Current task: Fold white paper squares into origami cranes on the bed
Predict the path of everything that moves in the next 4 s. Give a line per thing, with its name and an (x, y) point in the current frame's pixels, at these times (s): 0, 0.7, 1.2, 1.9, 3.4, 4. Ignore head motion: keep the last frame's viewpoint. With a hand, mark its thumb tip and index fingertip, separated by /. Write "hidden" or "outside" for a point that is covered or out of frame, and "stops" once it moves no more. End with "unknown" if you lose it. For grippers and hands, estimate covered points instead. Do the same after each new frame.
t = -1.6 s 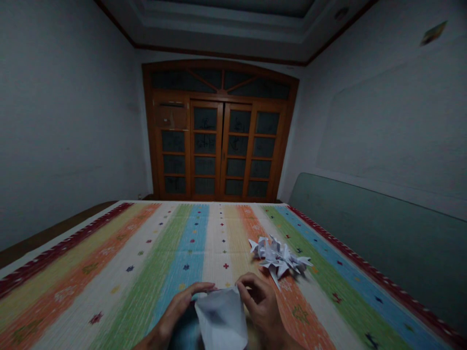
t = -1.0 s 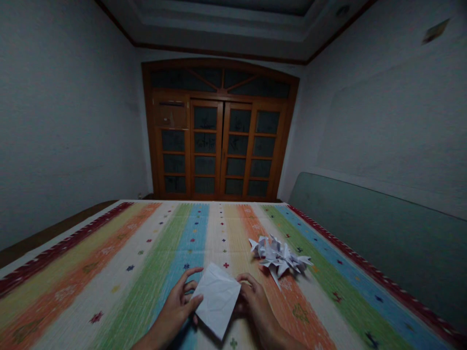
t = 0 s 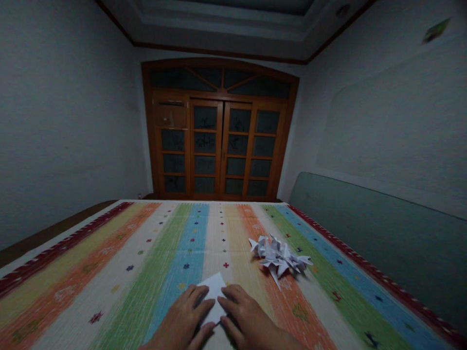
white folded origami paper: (215, 306) (217, 311) (216, 318) (213, 325) (220, 314) (218, 311)
left hand: (209, 323)/(217, 305) (199, 334)/(218, 316) (204, 335)/(224, 309) (197, 314)/(210, 304) (211, 306)/(214, 284) (204, 305)/(209, 288)
right hand: (223, 323)/(214, 304) (222, 334)/(219, 338) outside/(212, 308) (228, 323)/(217, 314) (223, 295)/(221, 277) (232, 320)/(220, 283)

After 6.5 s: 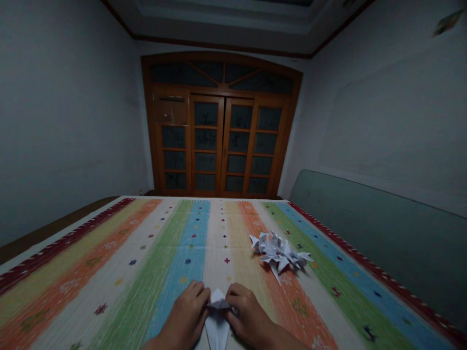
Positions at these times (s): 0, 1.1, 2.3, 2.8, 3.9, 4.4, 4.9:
white folded origami paper: (217, 318) (215, 319) (213, 318) (216, 303) (221, 298) (221, 306) (220, 305)
left hand: (203, 307)/(210, 308) (201, 332)/(214, 332) (195, 333)/(206, 325) (195, 326)/(214, 321) (206, 307)/(213, 293) (205, 305)/(216, 312) (207, 308)/(208, 289)
right hand: (227, 312)/(220, 315) outside/(205, 342) outside (238, 296)/(229, 298) (235, 301)/(227, 288) (241, 307)/(227, 305) (233, 305)/(229, 290)

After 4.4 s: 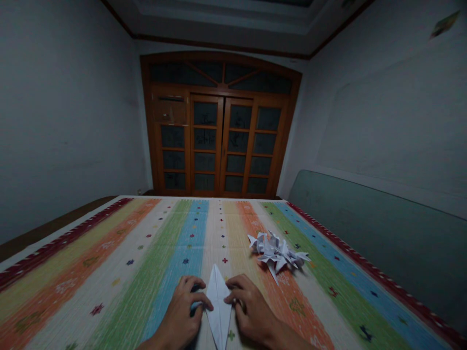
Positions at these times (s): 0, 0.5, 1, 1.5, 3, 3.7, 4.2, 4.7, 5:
left hand: (202, 305)/(213, 312) (205, 308)/(206, 289) (206, 311)/(212, 291) (197, 293)/(204, 301) (206, 299)/(208, 301) (201, 318)/(213, 312) (210, 326)/(212, 318) (205, 306)/(215, 303) (205, 304)/(212, 299)
right hand: (238, 307)/(225, 305) (230, 305)/(227, 290) (229, 303)/(227, 283) (236, 297)/(227, 292) (230, 306)/(218, 288) (234, 298)/(223, 300) (224, 316)/(216, 309) (230, 307)/(220, 308) (224, 308)/(222, 309)

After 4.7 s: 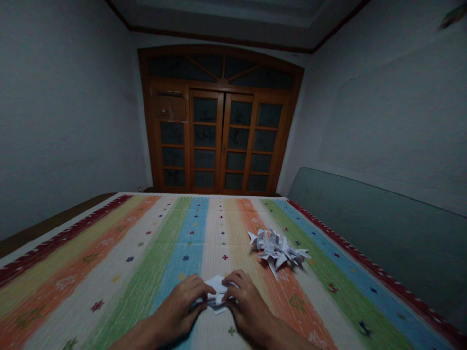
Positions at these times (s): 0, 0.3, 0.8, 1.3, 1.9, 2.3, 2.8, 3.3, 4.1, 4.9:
white folded origami paper: (217, 296) (217, 294) (217, 297) (218, 297) (217, 296) (218, 294) (218, 297) (215, 300) (214, 317) (216, 317)
left hand: (205, 302)/(215, 299) (205, 300)/(212, 295) (213, 301)/(210, 306) (210, 315)/(215, 307) unknown
right hand: (230, 303)/(220, 304) (224, 304)/(222, 305) (223, 300)/(217, 299) (229, 314)/(222, 308) (225, 318)/(222, 310) (227, 311)/(220, 305) (230, 301)/(223, 302) (225, 296)/(225, 301) (225, 308)/(216, 307) (223, 321)/(217, 314)

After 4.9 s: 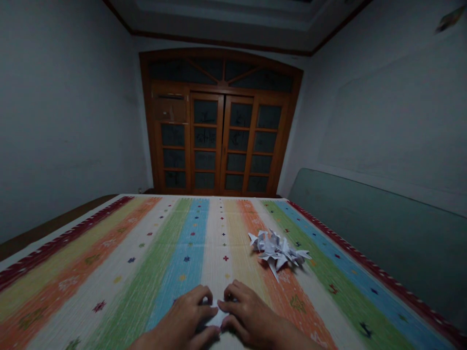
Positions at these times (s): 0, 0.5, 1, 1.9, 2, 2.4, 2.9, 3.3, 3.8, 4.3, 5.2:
left hand: (214, 333)/(218, 324) (212, 312)/(222, 310) (208, 325)/(217, 321) (210, 325)/(223, 323) (210, 327)/(223, 324) (211, 328)/(224, 323) (213, 327)/(227, 320) (208, 330)/(228, 323) (206, 336)/(222, 327) (212, 335)/(221, 328) (209, 323)/(219, 313)
right hand: (224, 323)/(218, 315) (225, 311)/(218, 311) (232, 311)/(221, 315) (238, 311)/(232, 317) (242, 306)/(234, 313) (245, 303)/(240, 306) (244, 306)/(241, 309) (239, 313)/(231, 316) (247, 298)/(247, 311) (241, 319)/(229, 310) (236, 306)/(228, 306)

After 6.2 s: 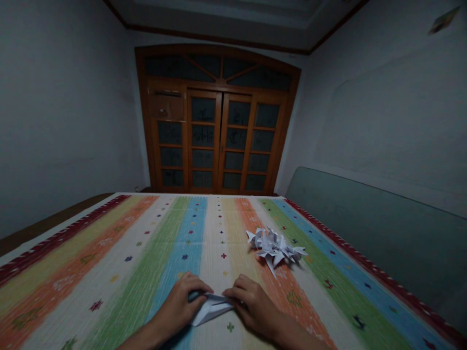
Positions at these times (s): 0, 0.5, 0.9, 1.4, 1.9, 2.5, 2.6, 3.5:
left hand: (206, 297)/(214, 297) (209, 313)/(217, 308) (208, 309)/(218, 308) (210, 303)/(213, 306) (206, 305)/(213, 290) (210, 301)/(216, 294) (211, 302)/(216, 295) (214, 294)/(212, 285)
right hand: (231, 301)/(222, 301) (228, 316)/(223, 308) (227, 311)/(222, 308) (229, 290)/(224, 280) (219, 309)/(218, 294) (217, 303)/(219, 300) (219, 303)/(219, 302) (213, 293)/(219, 286)

